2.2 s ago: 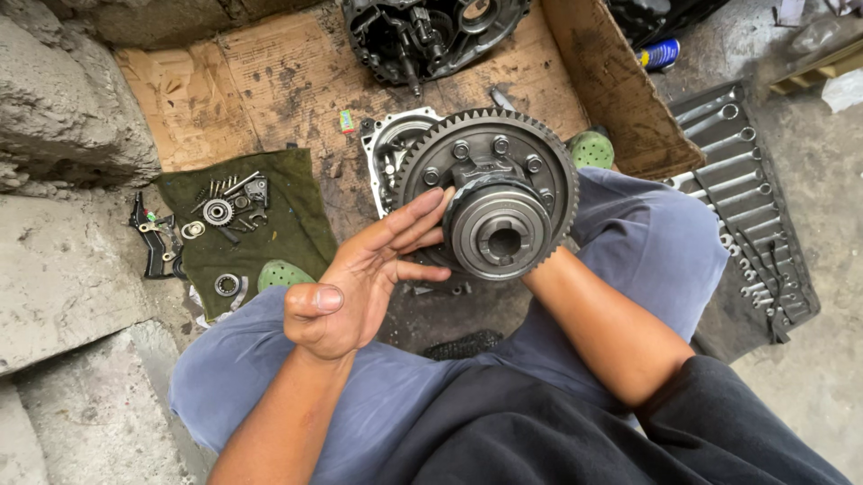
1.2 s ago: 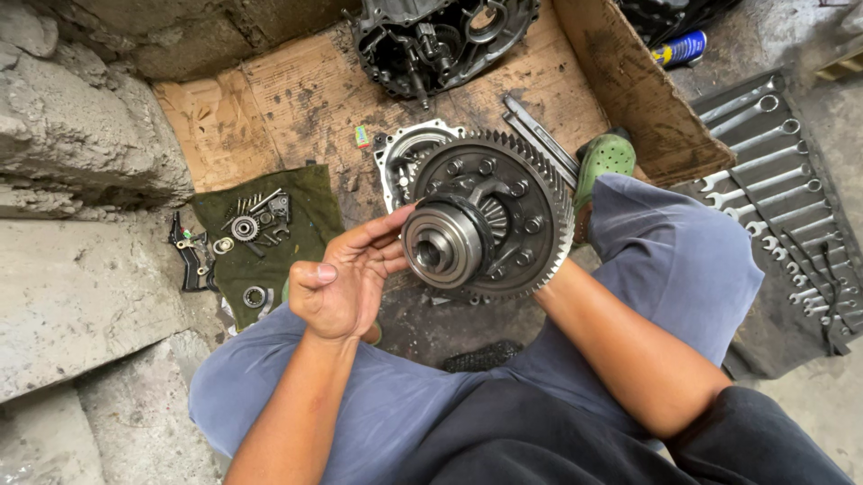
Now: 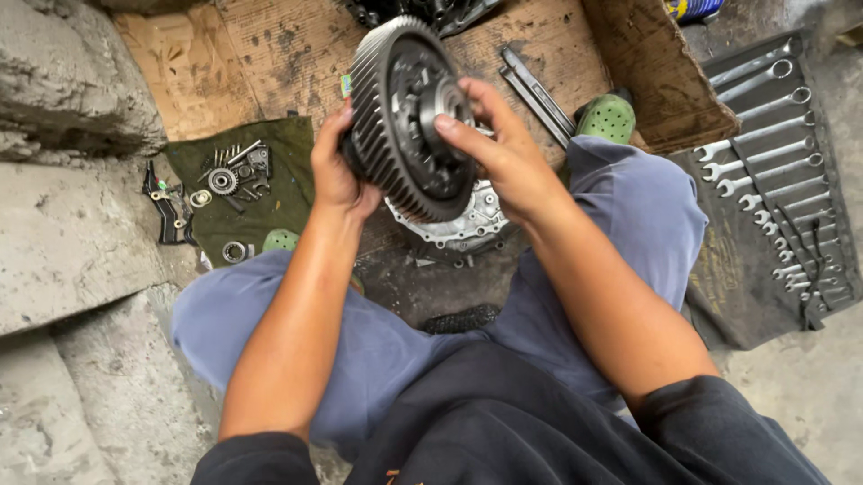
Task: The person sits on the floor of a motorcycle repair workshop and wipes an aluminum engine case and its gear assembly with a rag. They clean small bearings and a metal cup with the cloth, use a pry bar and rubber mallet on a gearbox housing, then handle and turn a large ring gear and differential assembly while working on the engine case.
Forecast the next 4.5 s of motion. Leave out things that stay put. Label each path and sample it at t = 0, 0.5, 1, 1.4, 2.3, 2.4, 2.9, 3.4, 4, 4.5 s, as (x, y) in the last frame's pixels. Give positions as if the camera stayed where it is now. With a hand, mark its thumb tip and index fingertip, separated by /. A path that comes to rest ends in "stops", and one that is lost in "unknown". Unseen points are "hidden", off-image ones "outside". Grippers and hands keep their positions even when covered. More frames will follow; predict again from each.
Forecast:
large ring gear and differential assembly: (411, 121) (431, 107) (399, 127) (399, 127) (458, 177) (460, 194) (380, 151) (410, 134) stops
left hand: (344, 107)/(376, 92) (360, 84)/(396, 72) (329, 96)/(365, 81) (329, 96)/(368, 80) (445, 182)/(415, 136) (452, 200)/(421, 157) (404, 184)/(390, 119) (410, 164)/(411, 107) (415, 164)/(423, 116) (416, 164)/(411, 112)
right hand: (450, 119)/(446, 85) (478, 101)/(473, 83) (452, 113)/(442, 91) (444, 125)/(442, 96) (491, 144)/(448, 146) (483, 169)/(448, 172) (645, 148)/(603, 128) (819, 227)/(772, 204) (821, 231)/(773, 214) (807, 214)/(760, 203)

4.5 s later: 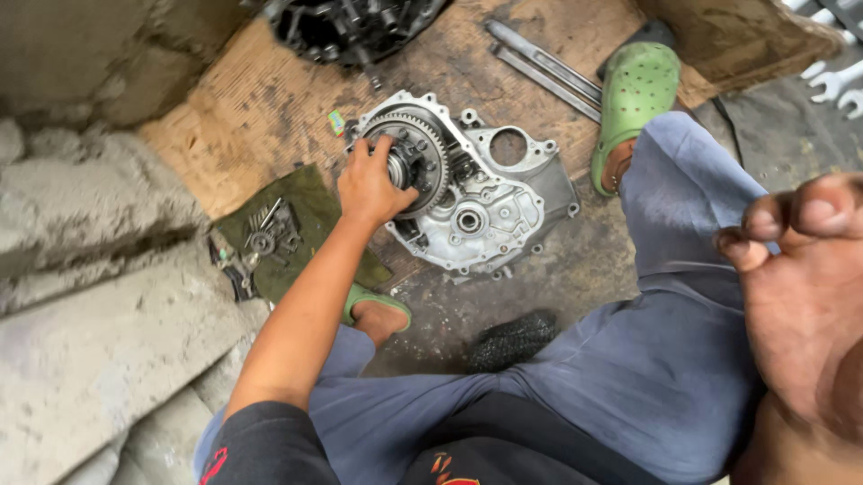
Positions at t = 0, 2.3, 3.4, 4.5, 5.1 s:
large ring gear and differential assembly: (401, 163) (337, 242) stops
small round roller bearing: hidden (306, 305) (442, 191) (453, 200) (456, 197)
left hand: (411, 194)/(390, 142) (317, 294)/(298, 307) (437, 181)/(451, 181) (427, 199)/(417, 190) (456, 199)/(431, 188)

